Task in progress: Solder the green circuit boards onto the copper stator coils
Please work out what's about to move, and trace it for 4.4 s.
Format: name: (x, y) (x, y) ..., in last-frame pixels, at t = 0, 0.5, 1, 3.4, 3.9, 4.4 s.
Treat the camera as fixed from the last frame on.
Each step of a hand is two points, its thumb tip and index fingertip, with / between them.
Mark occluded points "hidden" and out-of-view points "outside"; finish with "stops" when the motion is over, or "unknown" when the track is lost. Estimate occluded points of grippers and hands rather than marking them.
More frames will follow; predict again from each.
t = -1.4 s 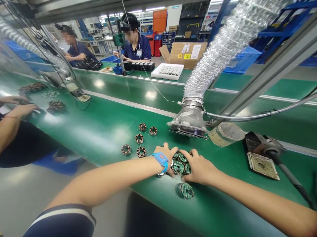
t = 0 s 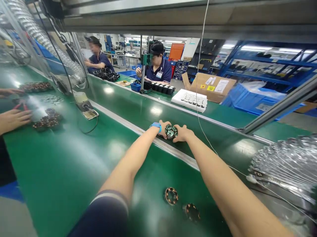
bunch of stators with green boards: (171, 132) (176, 142) (185, 169) stops
left hand: (167, 140)/(170, 125) (170, 144)/(168, 129) outside unknown
right hand: (175, 135)/(177, 132) (202, 216)/(197, 182) outside unknown

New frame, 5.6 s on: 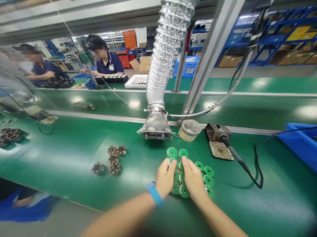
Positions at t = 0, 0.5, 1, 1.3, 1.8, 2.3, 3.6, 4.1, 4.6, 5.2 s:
panel of round green circuit boards: (178, 171) (189, 163) (174, 172) (176, 173) (167, 171) (159, 159) hidden hidden hidden hidden
panel of round green circuit boards: (206, 179) (206, 179) (206, 179) (206, 179) (206, 179) (206, 179) (181, 170) (178, 167) (183, 173) (183, 180)
left hand: (176, 160)/(178, 165) (172, 167)/(180, 159) (171, 161)/(171, 166) (178, 178)/(174, 179) (171, 177)/(162, 166) (151, 145)/(153, 150) (177, 160)/(174, 171) (176, 161)/(176, 163) (184, 180)/(179, 178) (183, 177)/(174, 180)
right hand: (183, 157)/(181, 168) (196, 147)/(181, 151) (178, 160)/(178, 161) (178, 155)/(185, 168) (169, 165)/(169, 178) (161, 158)/(164, 155) (184, 151)/(183, 152) (181, 153)/(181, 161) (191, 149)/(189, 165) (184, 169)/(187, 184)

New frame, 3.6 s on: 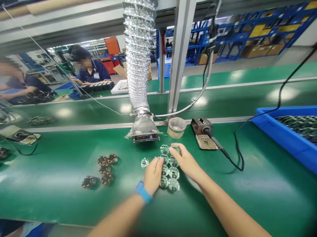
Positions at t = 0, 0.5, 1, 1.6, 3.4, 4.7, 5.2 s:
panel of round green circuit boards: (169, 168) (167, 164) (172, 168) (172, 176) hidden hidden hidden
panel of round green circuit boards: hidden hidden hidden hidden hidden outside (262, 147)
left hand: (166, 158)/(165, 169) (165, 159)/(166, 162) (174, 176)/(170, 176) (171, 174)/(165, 178) (177, 165)/(184, 160) stops
right hand: (170, 149)/(170, 149) (168, 151)/(170, 159) (177, 145)/(177, 161) (173, 166)/(178, 180) (307, 109)/(302, 109) outside unknown

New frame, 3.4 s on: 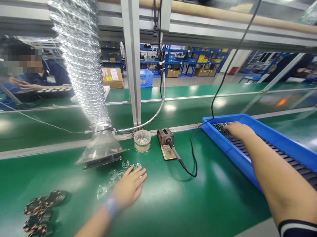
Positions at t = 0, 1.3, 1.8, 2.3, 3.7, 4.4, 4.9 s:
panel of round green circuit boards: hidden (234, 125) (205, 152) (153, 200) (136, 207) (143, 221) hidden
left hand: (141, 184)/(149, 176) (140, 184)/(148, 177) (142, 185)/(148, 176) (152, 206)/(154, 200) unknown
right hand: (225, 119)/(224, 118) (235, 108)/(231, 112) unknown

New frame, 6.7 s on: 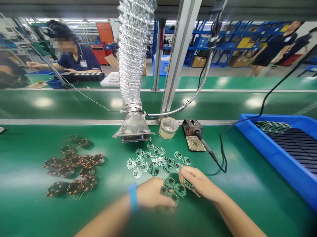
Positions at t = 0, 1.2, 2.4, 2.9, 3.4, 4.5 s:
panel of round green circuit boards: (176, 188) (172, 183) hidden hidden hidden hidden
soldering iron: (206, 145) (206, 145) (206, 145) (206, 145) (206, 145) (227, 180)
left hand: (179, 207)/(180, 206) (171, 170)/(166, 176) (178, 192)/(172, 201) (164, 185)/(153, 177) (84, 137)/(84, 132) (107, 218)/(112, 217)

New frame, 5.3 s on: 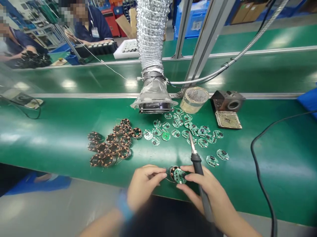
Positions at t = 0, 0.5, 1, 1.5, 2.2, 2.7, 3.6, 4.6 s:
soldering iron: (201, 179) (194, 175) (201, 185) (208, 197) (210, 194) (193, 182) (198, 183) (201, 197)
round green circuit board: (180, 176) (177, 171) (177, 169) (178, 169) (177, 169) (176, 169) (176, 166) (175, 166)
left hand: (166, 174)/(168, 172) (168, 171)/(176, 168) (167, 171)/(168, 170) (170, 169)/(170, 170) (170, 168)/(170, 171) (170, 173)/(169, 170) (165, 171)/(170, 164) (169, 168)/(170, 171)
right hand: (185, 183)/(186, 178) (182, 179)/(180, 171) unknown

